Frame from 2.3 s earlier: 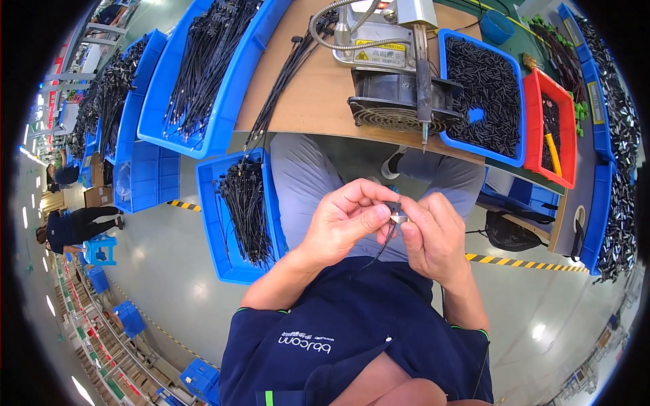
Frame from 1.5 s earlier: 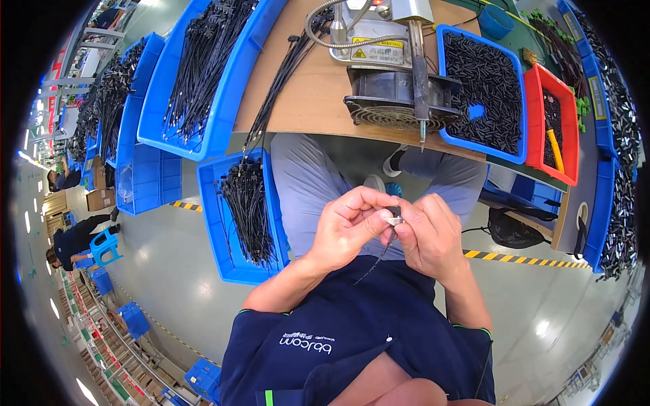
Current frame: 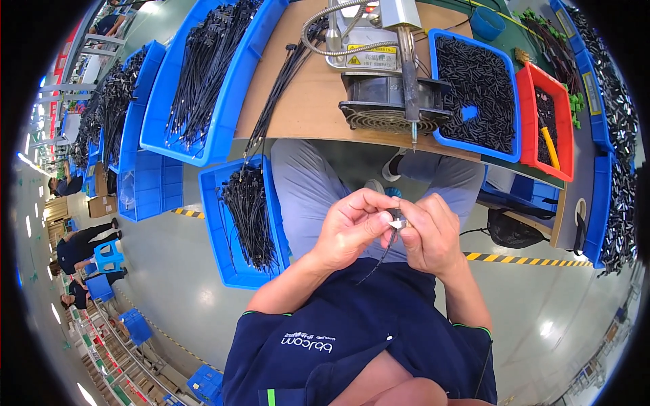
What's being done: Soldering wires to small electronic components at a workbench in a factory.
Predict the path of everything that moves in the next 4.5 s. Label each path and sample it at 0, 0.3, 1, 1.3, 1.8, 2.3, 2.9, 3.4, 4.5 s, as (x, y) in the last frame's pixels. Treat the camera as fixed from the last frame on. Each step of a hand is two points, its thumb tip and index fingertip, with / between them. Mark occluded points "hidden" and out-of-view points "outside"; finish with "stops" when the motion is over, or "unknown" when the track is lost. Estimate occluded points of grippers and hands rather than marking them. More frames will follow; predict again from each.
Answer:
black cable with connector: (389, 244) (366, 230) (382, 241) (367, 237) (372, 238) (375, 227) (370, 233) (375, 234) (346, 228)
small knife with pale wooden handle: (414, 227) (461, 198) (541, 140) stops
left hand: (380, 218)/(388, 205) (368, 205)/(375, 190) (402, 214)/(409, 204) (391, 206)/(397, 209) (394, 210)/(399, 206) (384, 200)/(398, 179) (362, 188)/(377, 184) (366, 188)/(381, 186) (362, 182)/(379, 177)
right hand: (391, 228)/(396, 202) (509, 182)/(514, 170) (417, 227)/(416, 202) (413, 217)/(411, 206) (414, 211)/(414, 196) (421, 207)/(419, 202) (391, 205)/(394, 201) (393, 204)/(396, 204) (394, 204)/(395, 194)

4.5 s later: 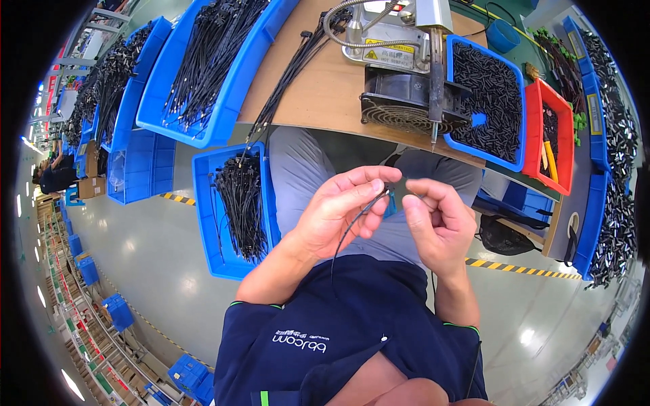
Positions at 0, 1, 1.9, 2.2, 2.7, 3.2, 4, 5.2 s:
black cable with connector: (352, 223) (369, 191) (384, 195) (368, 182) (347, 174) (346, 187) (337, 219) (312, 205)
short piece of solder wire: hidden hidden (408, 211) (396, 212) (393, 206) (381, 210) hidden hidden
left hand: (373, 177)/(389, 174) (361, 192)/(358, 195) (392, 205)/(385, 206) (375, 189)/(365, 193) (353, 178)/(345, 184) (354, 190)/(346, 194) (346, 222)/(338, 223) (321, 200)/(319, 196)
right hand: (404, 202)/(406, 192) (388, 197)/(388, 192) (411, 222)/(409, 223) (408, 221)/(404, 222) (416, 219)/(412, 219) (391, 221)/(390, 217) (358, 240)/(363, 234) (419, 203)/(419, 202)

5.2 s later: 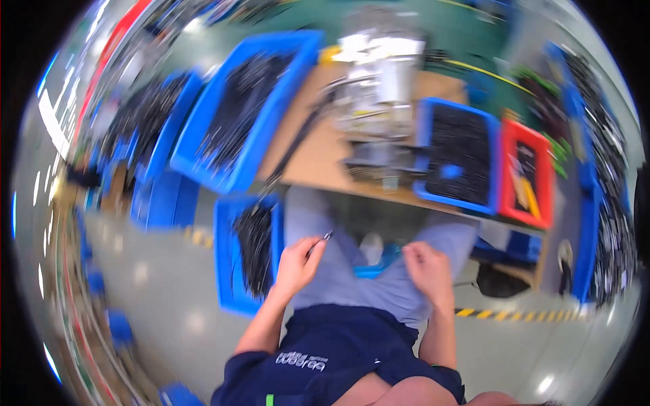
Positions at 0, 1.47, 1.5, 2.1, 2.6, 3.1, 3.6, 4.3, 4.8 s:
black cable with soldered end: hidden (291, 153) (290, 153) (271, 143) (352, 257) (364, 227) (361, 206) (358, 203) (358, 202)
small black connector plug: hidden hidden hidden (308, 115) (393, 266) (404, 226) (400, 206) (399, 200) (398, 199)
left hand: (321, 245)/(319, 242) (305, 112)/(298, 107) (304, 112)/(297, 107) (283, 130)/(292, 119) (373, 263)/(375, 254) (381, 232)/(379, 225) (378, 211)/(375, 203) (375, 202)/(372, 196) unknown
right hand: (407, 251)/(407, 250) (432, 233)/(434, 233) (431, 233)/(433, 233) (439, 241)/(439, 238) (388, 273)/(392, 255) (399, 234)/(407, 220) (393, 216)/(400, 204) (393, 208)/(400, 196) (394, 208)/(401, 195)

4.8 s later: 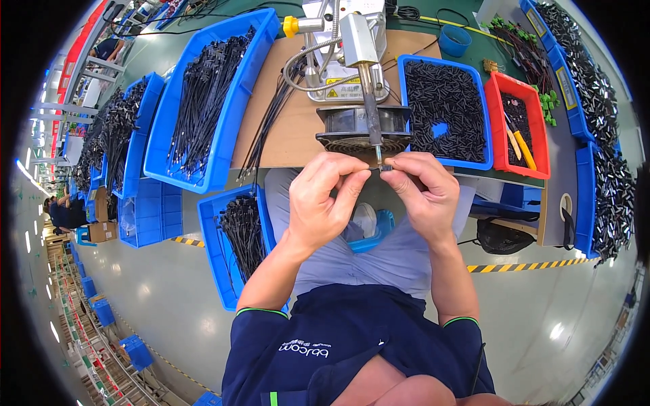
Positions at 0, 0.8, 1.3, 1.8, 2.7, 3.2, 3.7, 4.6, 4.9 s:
black cable with soldered end: (342, 178) (340, 181) (342, 204) (343, 215) (346, 217) (373, 217) (375, 215) (367, 216) (365, 217)
short piece of solder wire: hidden hidden hidden (433, 123) (451, 127) hidden hidden hidden hidden
small black connector plug: hidden hidden hidden hidden (456, 131) (410, 215) (404, 212) (397, 212) (395, 213)
right hand: (382, 178)/(388, 163) (382, 179)/(386, 167) (453, 158)/(454, 152) (437, 127)/(441, 126) (452, 133)/(459, 133) (414, 214)/(412, 206) (409, 216)/(404, 207) (395, 214)/(397, 208) (393, 219)/(395, 211)

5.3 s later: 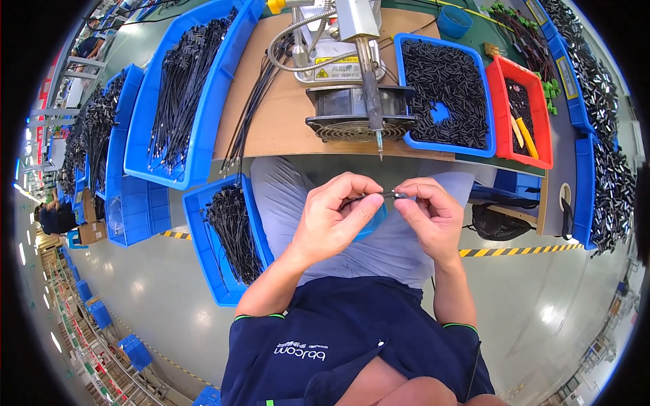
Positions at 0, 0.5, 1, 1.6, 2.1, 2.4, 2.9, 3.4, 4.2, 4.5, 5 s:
black cable with soldered end: (352, 200) (359, 198) (357, 198) (354, 200) (348, 193) (348, 187) (351, 181) (348, 176) (347, 166) stops
short piece of solder wire: hidden hidden hidden hidden hidden (404, 180) (390, 179) (385, 171) (386, 163) stops
small black connector plug: (400, 195) (394, 193) (394, 193) (392, 192) (387, 185) (386, 178) (391, 174) (386, 166) (387, 159) stops
left hand: (376, 204)/(373, 198) (376, 202)/(372, 195) (375, 202)/(372, 194) (374, 202)/(370, 196) (367, 194)/(363, 190) (363, 188)/(360, 185) (367, 182)/(363, 179) (366, 178)/(359, 173) (364, 169)/(357, 165) unknown
right hand: (393, 207)/(398, 191) (389, 203)/(394, 187) (388, 204)/(392, 187) (387, 202)/(391, 186) (403, 191)/(410, 169) (402, 191)/(408, 183) (391, 189)/(401, 186) (388, 180)/(396, 179) (388, 174)/(396, 172) unknown

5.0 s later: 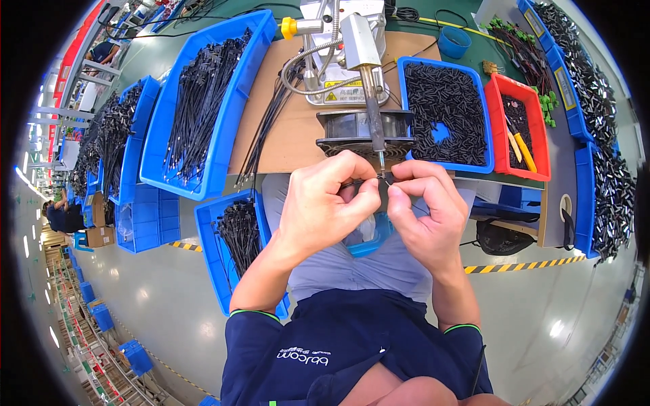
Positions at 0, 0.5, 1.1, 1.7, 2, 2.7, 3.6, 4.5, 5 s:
black cable with soldered end: (352, 184) (352, 184) (352, 189) (349, 197) (350, 192) (355, 188) (356, 185) stops
short piece of solder wire: (387, 183) (388, 183) (389, 191) hidden hidden (403, 179) (390, 183) stops
left hand: (367, 186)/(360, 182) (368, 187)/(361, 182) (369, 192)/(363, 188) (371, 197)/(370, 192) (373, 196)/(366, 188) (371, 190)/(368, 181) (368, 187)/(365, 180) stops

